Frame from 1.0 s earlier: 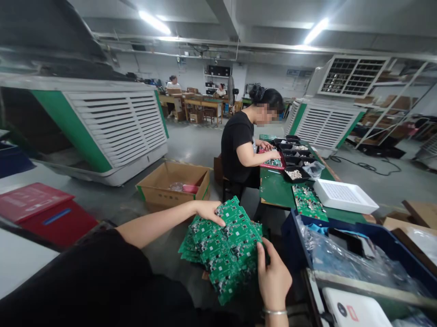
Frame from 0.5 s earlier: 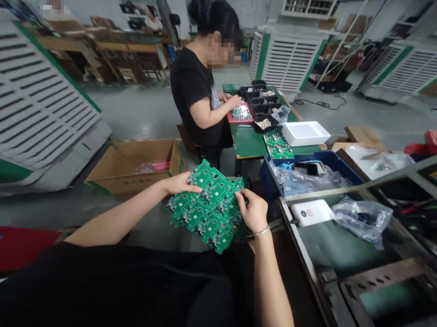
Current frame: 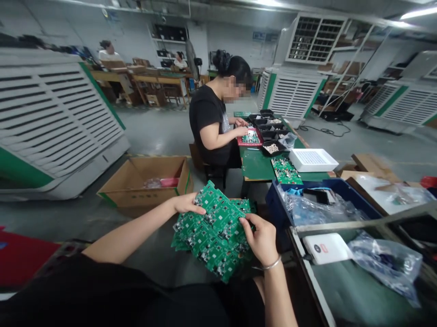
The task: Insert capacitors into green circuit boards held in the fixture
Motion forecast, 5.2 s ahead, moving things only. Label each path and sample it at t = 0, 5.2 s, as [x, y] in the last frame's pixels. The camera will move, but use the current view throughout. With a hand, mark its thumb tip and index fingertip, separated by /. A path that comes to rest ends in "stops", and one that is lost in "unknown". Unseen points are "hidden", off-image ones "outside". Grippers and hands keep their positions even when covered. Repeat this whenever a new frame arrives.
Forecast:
left hand: [204, 216]/[212, 209] [381, 281]/[378, 273]

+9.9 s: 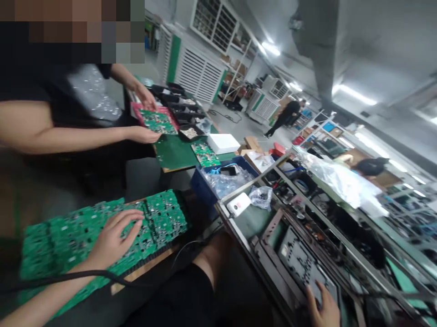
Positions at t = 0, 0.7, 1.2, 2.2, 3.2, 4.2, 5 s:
green circuit board with components: [158, 121] [158, 121] [158, 121] [158, 121] [179, 150] [300, 224] [371, 284]
left hand: [140, 223]/[144, 220] [220, 231]/[223, 228] [215, 237]/[219, 234] [154, 139]/[157, 146] [179, 130]/[175, 143] [247, 167]/[250, 191] [310, 222]/[320, 245]
right hand: [307, 289]/[310, 282] [309, 287]/[314, 277] [311, 287]/[316, 278] [192, 182]/[193, 178] [183, 164]/[186, 166] [309, 232]/[299, 236] [363, 278]/[355, 291]

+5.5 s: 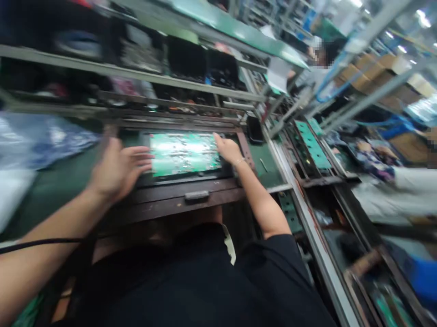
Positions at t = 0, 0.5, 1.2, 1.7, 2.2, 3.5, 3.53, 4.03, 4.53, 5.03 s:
green circuit board with components: [185, 153] [175, 159] [177, 162] [176, 161] [172, 161] [164, 163] [164, 163] [161, 165] [153, 165] [157, 163]
left hand: [114, 144]/[150, 154] [120, 142]/[149, 156] [141, 151]/[159, 156] [141, 149]/[156, 160] [137, 153]/[151, 163] [140, 162]/[147, 171] [140, 161]/[147, 171] [143, 160]/[149, 169] [132, 165]/[144, 170] [148, 184]/[155, 177]
right hand: [213, 134]/[216, 153] [211, 139]/[215, 157] [209, 144]/[216, 159] stops

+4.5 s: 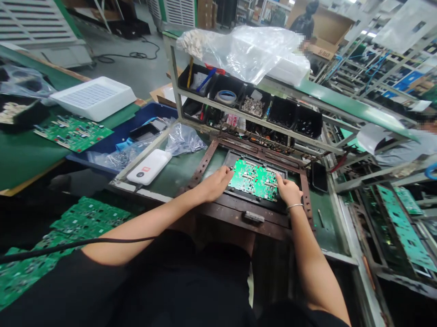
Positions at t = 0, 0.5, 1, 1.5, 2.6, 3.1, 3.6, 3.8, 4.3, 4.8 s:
left hand: [232, 172]/[232, 177] [230, 188]/[234, 184] [230, 189]/[233, 181] [229, 188]/[233, 180] [230, 185]/[231, 184] [230, 190]/[230, 185] [229, 189]/[230, 185] [228, 189]/[229, 185] stops
right hand: [276, 175]/[275, 188] [277, 175]/[276, 188] [282, 175]/[278, 184] [281, 180]/[278, 185] [263, 162]/[268, 165] [239, 155]/[245, 155] [232, 168]/[234, 165] [230, 170]/[234, 167] [232, 187]/[239, 183] [242, 183]/[250, 187]

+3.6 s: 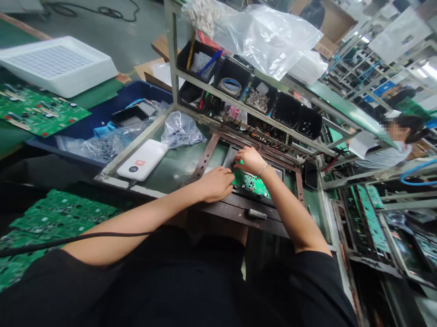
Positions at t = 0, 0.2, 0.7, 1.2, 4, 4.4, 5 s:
right hand: [234, 165]/[236, 162] [232, 166]/[235, 163] [235, 185]/[241, 180] [247, 181]/[252, 185] [265, 206]/[268, 195] [260, 209]/[263, 198] [245, 212]/[245, 203]

